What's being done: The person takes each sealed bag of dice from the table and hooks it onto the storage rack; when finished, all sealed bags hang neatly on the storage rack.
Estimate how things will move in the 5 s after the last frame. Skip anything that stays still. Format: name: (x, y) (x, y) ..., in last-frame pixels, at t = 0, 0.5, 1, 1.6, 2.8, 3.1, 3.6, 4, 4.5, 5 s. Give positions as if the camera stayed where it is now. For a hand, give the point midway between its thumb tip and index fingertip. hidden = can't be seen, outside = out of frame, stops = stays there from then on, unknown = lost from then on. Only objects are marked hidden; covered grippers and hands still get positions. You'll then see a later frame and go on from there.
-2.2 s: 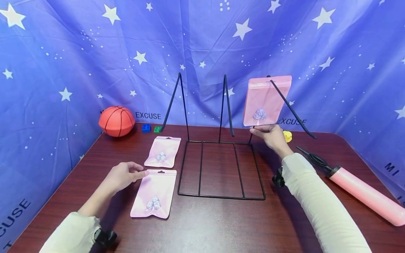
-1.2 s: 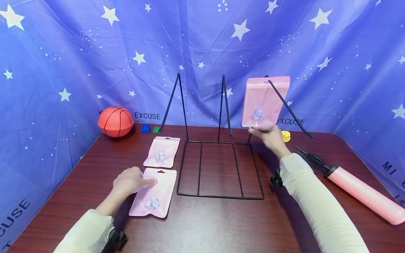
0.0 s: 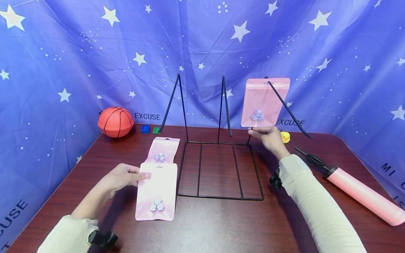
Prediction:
pink sealed bag of dice: (157, 191) (166, 190) (173, 182) (168, 166) (165, 151) (168, 142) (169, 132) (172, 121) (175, 112) (177, 105)
left hand: (150, 179) (161, 179) (164, 168) (153, 152) (151, 138) (156, 128) (158, 118) (161, 107) (166, 98) (168, 90)

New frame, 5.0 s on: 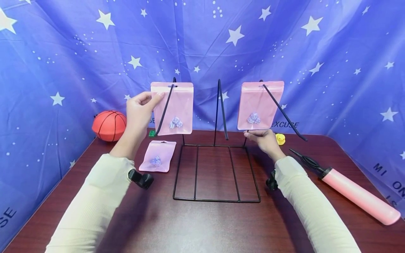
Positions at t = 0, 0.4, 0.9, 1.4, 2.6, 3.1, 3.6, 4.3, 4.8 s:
left hand: (164, 93) (166, 90) (167, 87) (166, 88) (160, 96) (154, 110) (149, 121) (149, 137) (149, 144)

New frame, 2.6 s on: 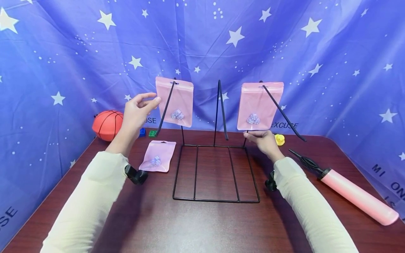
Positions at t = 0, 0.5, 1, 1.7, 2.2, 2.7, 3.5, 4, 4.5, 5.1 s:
left hand: (160, 96) (154, 110) (149, 121) (149, 137) (149, 144) (154, 148) (155, 150) (152, 149) (158, 144) (159, 148)

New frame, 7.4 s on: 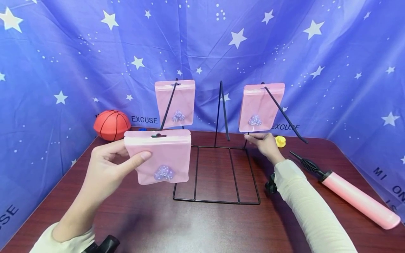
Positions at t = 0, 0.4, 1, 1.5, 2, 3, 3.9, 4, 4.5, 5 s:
pink sealed bag of dice: (160, 157) (160, 153) (165, 139) (167, 130) (171, 121) (174, 109) (175, 105) stops
left hand: (150, 151) (151, 144) (158, 129) (160, 122) (164, 113) (168, 102) (168, 98) (168, 98) (164, 93) (166, 96)

